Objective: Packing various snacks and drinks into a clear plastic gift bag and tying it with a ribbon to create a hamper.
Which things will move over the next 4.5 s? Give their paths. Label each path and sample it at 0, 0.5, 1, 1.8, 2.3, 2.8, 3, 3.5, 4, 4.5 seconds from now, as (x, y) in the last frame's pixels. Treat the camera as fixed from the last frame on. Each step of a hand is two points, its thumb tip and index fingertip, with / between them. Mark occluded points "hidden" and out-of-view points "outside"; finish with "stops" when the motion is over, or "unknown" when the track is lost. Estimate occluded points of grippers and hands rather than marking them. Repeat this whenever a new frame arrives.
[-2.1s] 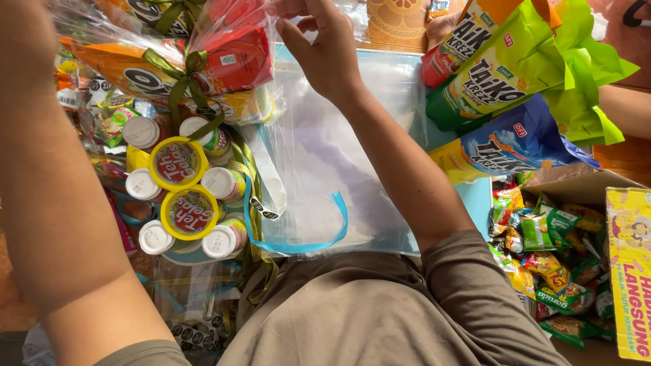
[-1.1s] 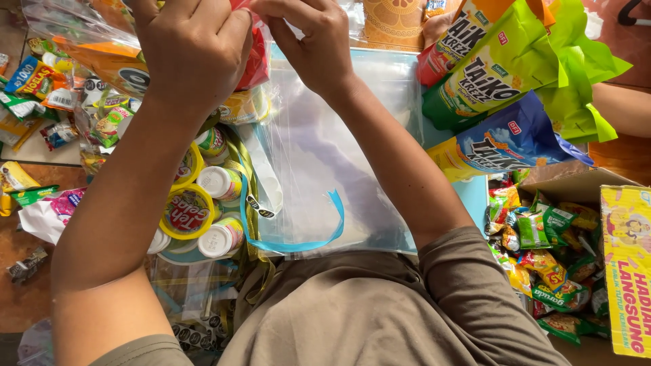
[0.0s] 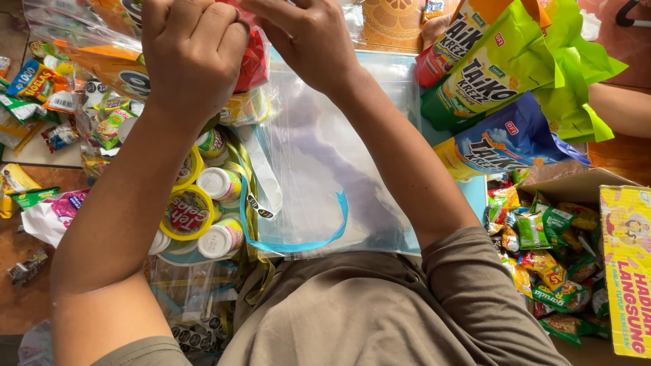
left hand: (241, 15)/(239, 25) (242, 17)/(234, 30) (239, 22)/(233, 30) (229, 20)/(228, 19) (241, 22)/(238, 28) (239, 26)/(237, 33) (244, 31)/(242, 32) (236, 24)/(224, 20) (237, 23)/(235, 5) (249, 20)/outside
right hand: (256, 18)/(241, 3) (257, 18)/(257, 21) (257, 19)/(258, 21) (267, 31)/(270, 12) (266, 27)/(272, 23) (258, 43)/(269, 14) (261, 39)/(277, 13) (261, 28)/(266, 21) (263, 29)/(258, 25) (265, 28)/(264, 14)

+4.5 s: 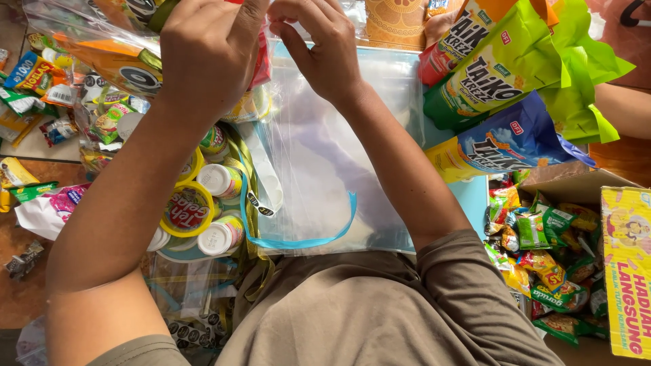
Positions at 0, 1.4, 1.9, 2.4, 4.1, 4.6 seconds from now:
right hand: (272, 25)/(272, 11) (270, 26)/(278, 31) (272, 25)/(277, 30) (276, 25)/(279, 31) (295, 39)/(295, 35) (349, 226)/(342, 216)

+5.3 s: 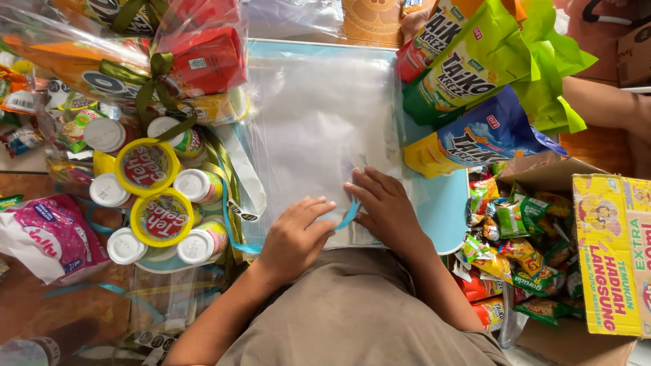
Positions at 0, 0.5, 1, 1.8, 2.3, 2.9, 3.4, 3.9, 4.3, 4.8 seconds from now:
clear plastic gift bag: (323, 153) (328, 158) (342, 161) (333, 180) (327, 179) (350, 208) (363, 199) (438, 245) (446, 237) (447, 226)
light blue ribbon: (290, 244) (300, 252) (300, 259) stops
left hand: (335, 230)/(335, 224) (344, 261)/(345, 264) (301, 240)/(335, 201) (255, 192)/(242, 152) (230, 218)/(223, 208) (353, 287)/(353, 286) (314, 225)/(323, 208) (313, 228)/(322, 216) (312, 226)/(316, 213) (304, 218)/(307, 204)
right hand: (350, 215)/(346, 187) (348, 200)/(354, 195) (381, 210)/(385, 209) (372, 243)/(375, 256) (369, 223)/(376, 227) (378, 250)/(378, 250) (412, 290)/(416, 300) (533, 320)/(544, 311) (576, 336)/(591, 327) (549, 339)/(578, 309)

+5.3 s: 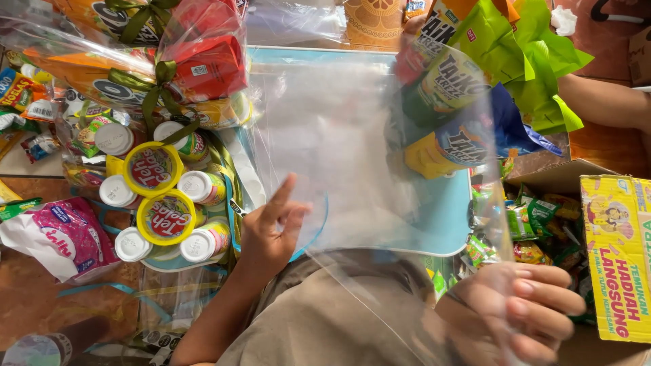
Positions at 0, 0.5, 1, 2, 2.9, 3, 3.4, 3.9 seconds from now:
clear plastic gift bag: (402, 203) (339, 186) (322, 175) (337, 156) (332, 172) (332, 172) (328, 163) (357, 176)
left hand: (303, 212)/(291, 175) (345, 260)/(357, 226) (326, 273)/(319, 255) (328, 244)/(331, 230) (341, 307)/(326, 297) (332, 295)/(323, 281) (305, 281)/(277, 270) (283, 261)/(255, 288)
right hand: (515, 291)/(506, 324) (361, 247)/(363, 246) (355, 248)/(360, 249) (342, 244)/(359, 243) (348, 277)/(367, 265) (353, 289)/(370, 266) (390, 259)/(410, 232) (418, 281)/(482, 275)

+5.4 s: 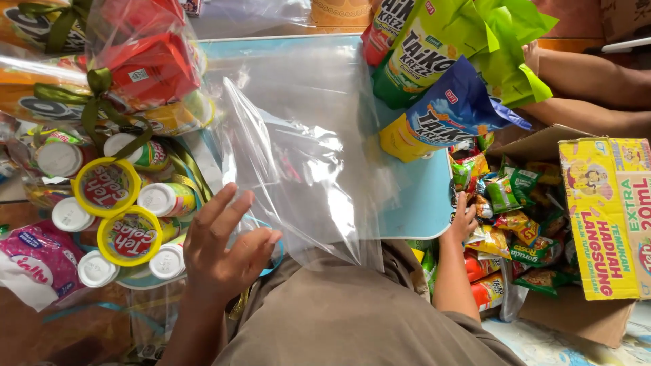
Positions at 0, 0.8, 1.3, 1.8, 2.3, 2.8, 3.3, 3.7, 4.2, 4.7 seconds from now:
clear plastic gift bag: (300, 173) (276, 218) (280, 203) (276, 189) (278, 183) (277, 181) (264, 169) (267, 163) (276, 168) (291, 160)
yellow Teh Gelas drink cup: (173, 258) (173, 258) (173, 258) (173, 258) (170, 258) (157, 304) (318, 210) (308, 236) (332, 179) (313, 150)
left hand: (275, 229)/(267, 230) (243, 231)/(226, 240) (318, 234)/(304, 237) (326, 226)/(313, 227) (326, 221)/(313, 224) (324, 225)/(314, 221) (304, 179)/(288, 162) (318, 197)/(310, 182) (295, 179)/(284, 189) (317, 184)/(321, 185)
right hand: (437, 205)/(461, 194) (495, 188)/(526, 188) (551, 183)/(539, 182) (202, 284)/(153, 307) (173, 268)/(149, 279) (207, 307)/(195, 298) (361, 232)/(355, 196) (364, 212)/(336, 197) (363, 197)/(356, 198) (346, 173)/(330, 160)

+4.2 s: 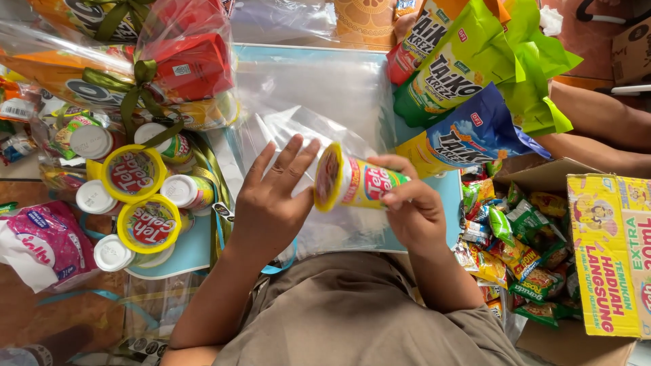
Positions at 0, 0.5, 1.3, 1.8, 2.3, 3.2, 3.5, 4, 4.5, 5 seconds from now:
clear plastic gift bag: (305, 168) (323, 161) (342, 175) (365, 167) (354, 132) (356, 114) (381, 99) (395, 110) (402, 112) (431, 155)
yellow Teh Gelas drink cup: (361, 183) (343, 153) (352, 142) (322, 162) (324, 150) (325, 134) (313, 118) (309, 127) (305, 133) (341, 161)
left hand: (323, 180)/(311, 188) (347, 186)/(351, 187) (398, 266)/(426, 261) (391, 243)/(390, 223) (302, 179)/(280, 125) (286, 145)/(232, 110) (283, 148)/(281, 122) (279, 143)/(299, 121) (289, 143)/(303, 113) (286, 123)/(281, 109)
right hand: (388, 203)/(382, 203) (372, 179)/(359, 165) (384, 154)/(380, 137) (336, 177)/(327, 171) (333, 128)/(322, 126) (346, 117)/(331, 112) (340, 93)/(312, 89) (350, 132)/(309, 120) (347, 165)/(307, 132) (360, 157)/(348, 163)

